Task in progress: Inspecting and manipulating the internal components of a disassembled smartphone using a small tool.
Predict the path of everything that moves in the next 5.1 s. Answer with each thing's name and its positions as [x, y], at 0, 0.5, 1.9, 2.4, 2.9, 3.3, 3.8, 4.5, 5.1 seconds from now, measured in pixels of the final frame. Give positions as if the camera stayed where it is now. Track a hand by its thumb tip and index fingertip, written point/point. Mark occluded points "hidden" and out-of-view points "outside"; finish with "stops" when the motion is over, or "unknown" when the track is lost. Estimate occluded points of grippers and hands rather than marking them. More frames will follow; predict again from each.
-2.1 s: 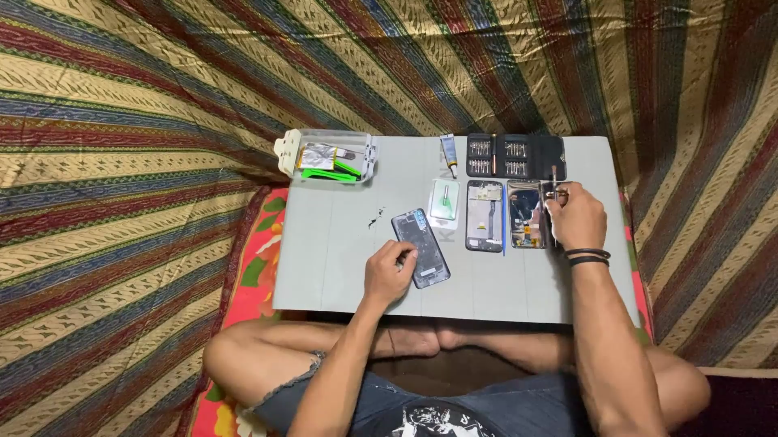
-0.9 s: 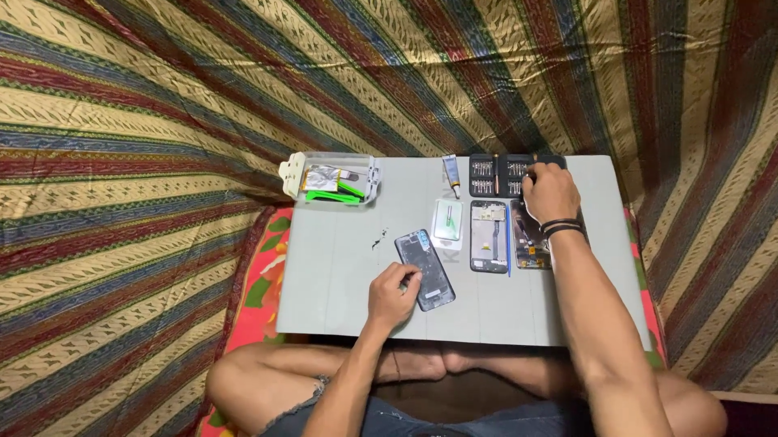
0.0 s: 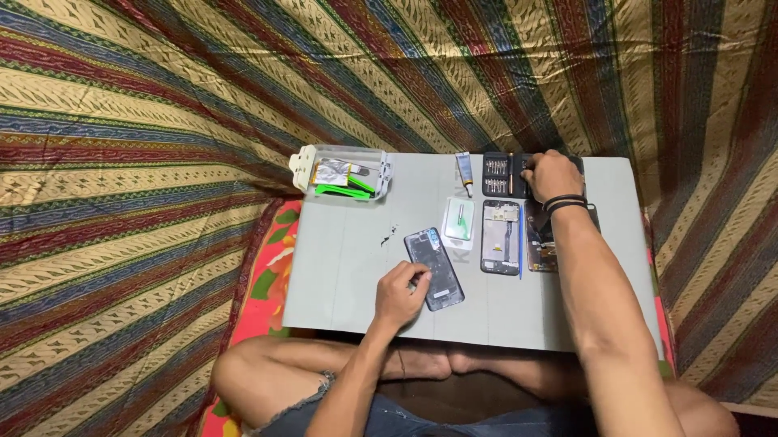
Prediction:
left hand: [428, 273]/[427, 274] [428, 272]/[427, 273] [439, 260]/[440, 260] [516, 214]/[511, 192] [517, 216]/[511, 193] [514, 203]/[512, 180] [493, 191]/[495, 192] [499, 201]/[501, 204] [496, 205]/[498, 206]
right hand: [528, 169]/[534, 165] [532, 163]/[535, 164] [531, 152]/[529, 153] [530, 150]/[530, 149] [530, 143]/[538, 146] [530, 164]/[532, 161] [517, 171]/[522, 158] [511, 152]/[518, 155] [514, 152]/[520, 154]

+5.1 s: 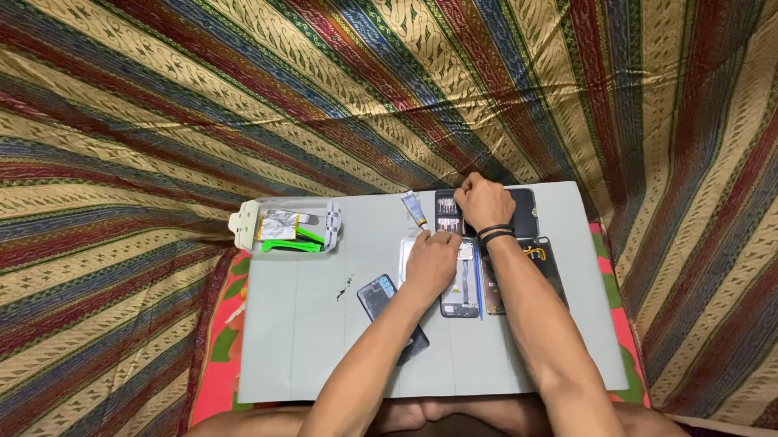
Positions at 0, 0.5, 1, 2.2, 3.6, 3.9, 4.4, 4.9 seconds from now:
black screwdriver bit case: [485, 211] [485, 206] [487, 208] [484, 209] [492, 202] [494, 199] [493, 197] [499, 205]
copper-colored screwdriver handle: [463, 214] [464, 213] [470, 214] hidden [522, 238] stops
left hand: [451, 246]/[454, 246] [448, 240]/[448, 238] [455, 219]/[440, 210] [445, 219]/[444, 216] [447, 201]/[448, 198] [452, 189]/[449, 191] [451, 204]/[444, 205] [460, 209]/[450, 213]
right hand: [462, 192]/[468, 193] [466, 188]/[471, 186] [471, 215]/[471, 205] [524, 169]/[516, 160] [535, 199]/[539, 198] [537, 196]/[537, 196] [543, 191]/[543, 189] [549, 197]/[552, 195]

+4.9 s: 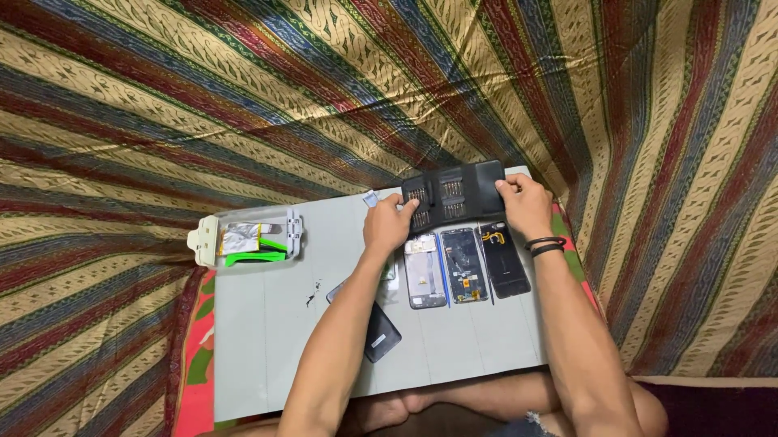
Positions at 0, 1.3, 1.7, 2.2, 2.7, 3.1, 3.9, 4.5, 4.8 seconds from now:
black screwdriver bit case: [455, 195] [473, 334] [473, 324] [472, 309] [464, 292] [464, 293] [457, 287] stops
silver phone mid-frame: [425, 271] [425, 271] [422, 262] [420, 251] [415, 235] stops
reflective phone screen assembly: [464, 266] [464, 266] [462, 259] [461, 247] [455, 231] [451, 225] stops
black phone panel with orange flex cable: [504, 260] [504, 260] [503, 250] [504, 239] [500, 226] [499, 226] [489, 220] stops
blue plastic spudger: [444, 269] [444, 269] [442, 262] [440, 249] [435, 236] [433, 229] stops
thin metal pry tool: [485, 265] [485, 265] [482, 255] [484, 242] [481, 227] [481, 227] [468, 217] stops
copper-colored screwdriver handle: [478, 225] [478, 225] [475, 215] [478, 203] [482, 190] [482, 191] [462, 192] stops
left hand: [415, 203]/[408, 208] [426, 340]/[413, 341] [429, 330]/[415, 331] [430, 316]/[414, 320] [419, 297]/[405, 306] [418, 285]/[401, 287] [419, 259]/[398, 255] [425, 265]/[399, 257] [424, 265]/[399, 257]
right hand: [501, 183]/[504, 181] [519, 324]/[525, 314] [520, 311]/[524, 301] [518, 297]/[521, 289] [511, 282]/[514, 274] [512, 268]/[520, 260] [477, 239]/[478, 228] [488, 243]/[490, 230] [484, 241]/[488, 227]

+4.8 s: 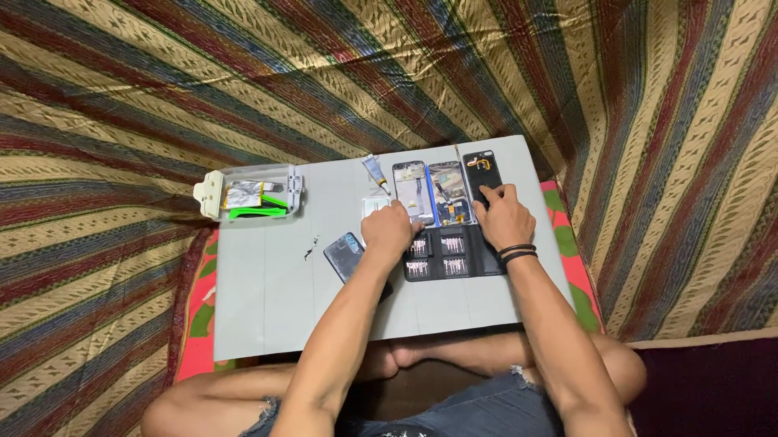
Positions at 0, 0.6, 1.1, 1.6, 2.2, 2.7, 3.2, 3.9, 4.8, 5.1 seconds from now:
dark phone with blue camera module: [355, 266] [355, 266] [355, 266] [355, 266] [351, 273] [348, 266] [351, 266] [377, 273] stops
left hand: [419, 226]/[395, 218] [347, 266]/[335, 273] [324, 281]/[317, 295] [321, 281]/[316, 295] [324, 282]/[318, 296] [315, 285]/[316, 297] [308, 291]/[318, 286] [311, 286]/[315, 286] [316, 281]/[315, 289] [317, 281]/[315, 292]
right hand: [478, 203]/[483, 192] [443, 285]/[451, 259] [446, 275]/[448, 252] [442, 267]/[447, 246] [360, 310]/[378, 275] [355, 304]/[378, 264] [366, 293]/[380, 266] [396, 298]/[409, 278] [402, 296]/[415, 289] [404, 293]/[414, 289]

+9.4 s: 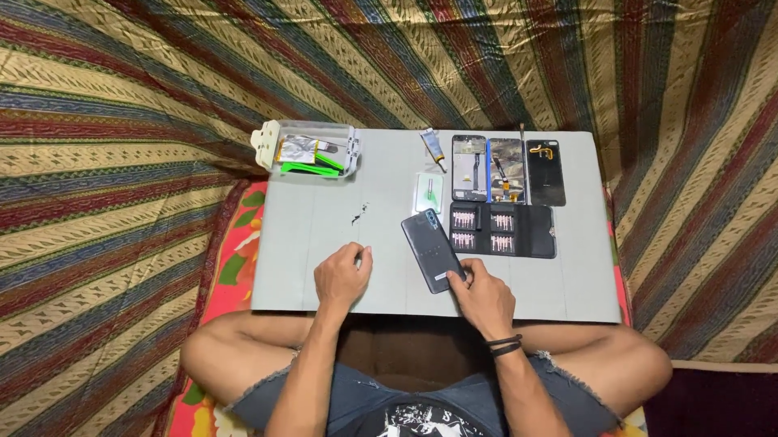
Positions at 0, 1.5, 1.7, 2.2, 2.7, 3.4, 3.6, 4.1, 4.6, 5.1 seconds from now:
left hand: [368, 250]/[362, 260] [388, 258]/[377, 269] [388, 260]/[377, 268] [395, 257]/[380, 267] [393, 260]/[378, 268] [386, 261]/[372, 269] [383, 262]/[369, 271] [381, 262]/[367, 270] [376, 274]/[366, 277] [372, 274]/[363, 278]
right hand: [453, 275]/[463, 269] [510, 234]/[511, 225] [515, 222]/[520, 213] [547, 245]/[543, 238] [498, 250]/[497, 243] [463, 257]/[473, 256] [458, 259]/[472, 257] [461, 263]/[473, 259] [460, 260]/[475, 257] [453, 258]/[473, 259]

